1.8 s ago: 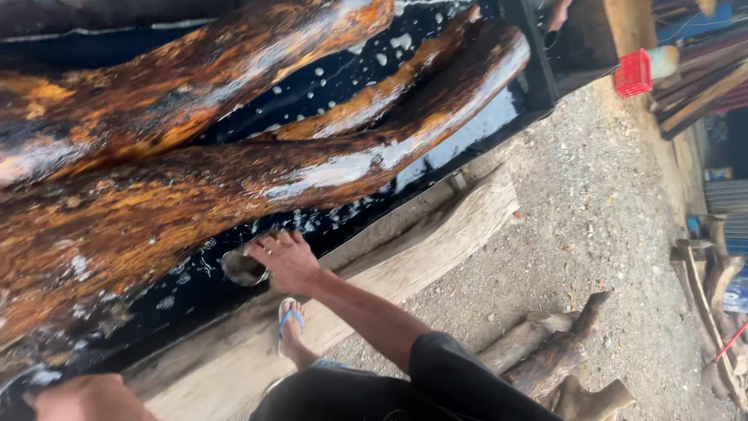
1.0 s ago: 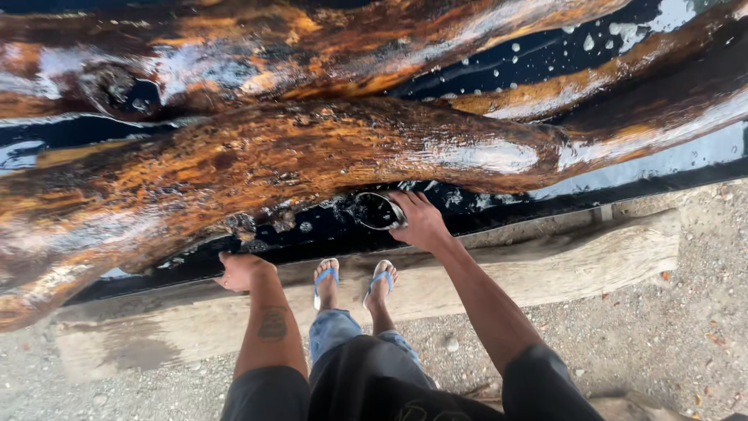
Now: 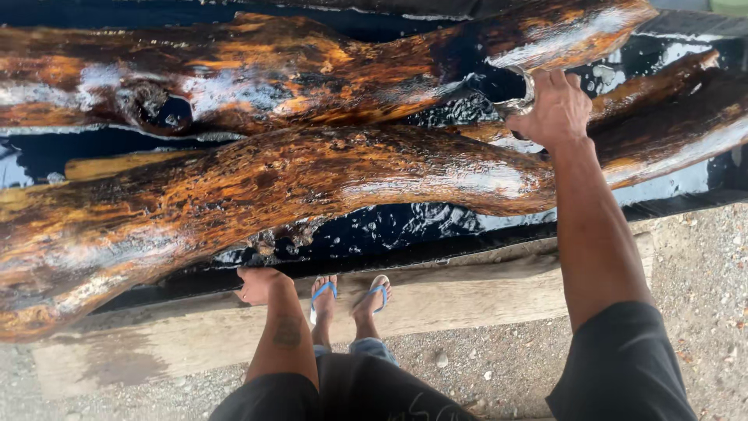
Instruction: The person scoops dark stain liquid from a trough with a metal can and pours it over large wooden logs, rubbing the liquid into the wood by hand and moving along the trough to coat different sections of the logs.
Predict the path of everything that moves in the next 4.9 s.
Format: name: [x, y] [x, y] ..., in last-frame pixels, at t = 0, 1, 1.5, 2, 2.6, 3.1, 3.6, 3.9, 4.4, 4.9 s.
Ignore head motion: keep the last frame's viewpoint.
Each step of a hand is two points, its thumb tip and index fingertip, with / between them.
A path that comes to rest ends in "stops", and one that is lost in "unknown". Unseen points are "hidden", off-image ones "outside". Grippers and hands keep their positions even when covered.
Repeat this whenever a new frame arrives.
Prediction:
metal can: [514, 90] [463, 238] [435, 226] [378, 236] [422, 231] [442, 222] [381, 236] [382, 225] [426, 232] [487, 239]
left hand: [237, 271]/[236, 287] [234, 270]/[234, 287] [226, 279]/[222, 280] [216, 265]/[214, 266] [226, 276]/[221, 277] [236, 281]/[232, 281] [224, 279]/[229, 280] [247, 289]/[235, 289] [237, 271]/[229, 280] [224, 238]/[219, 241]
right hand: [507, 125]/[536, 78] [466, 266]/[486, 219] [411, 234]/[408, 218] [382, 256]/[393, 223] [441, 240]/[436, 232] [459, 238]/[450, 226] [387, 237]/[408, 240] [389, 214]/[399, 235] [425, 235]/[450, 236] [495, 248]/[516, 239]

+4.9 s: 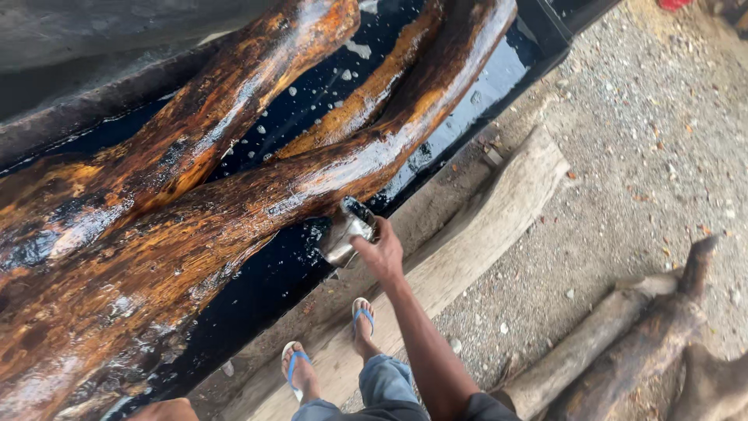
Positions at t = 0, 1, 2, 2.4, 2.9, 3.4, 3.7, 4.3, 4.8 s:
metal can: [348, 232] [379, 192] [310, 244] [295, 255] [334, 250] [377, 192] [380, 170] [394, 162] [345, 217]
left hand: [98, 402]/[103, 406] [224, 331]/[242, 340] [238, 331]/[252, 340] stops
right hand: [356, 236]/[376, 215] [384, 211]/[390, 170] [312, 257]/[288, 243] [301, 266]/[277, 254] [347, 271]/[346, 227] [385, 183]/[395, 170] [395, 154]/[393, 159] [410, 154]/[406, 151] [356, 236]/[353, 194]

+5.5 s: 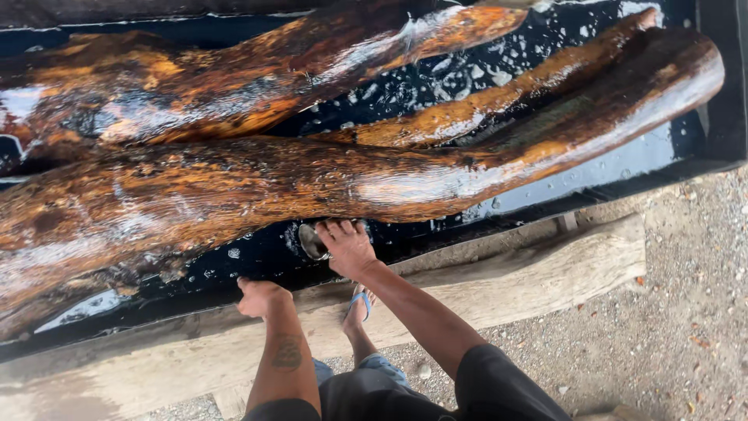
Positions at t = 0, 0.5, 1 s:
metal can: [320, 239] [344, 226] [331, 234]
right hand: [334, 255]/[319, 223] [334, 239]/[317, 213] [339, 255]/[318, 226]

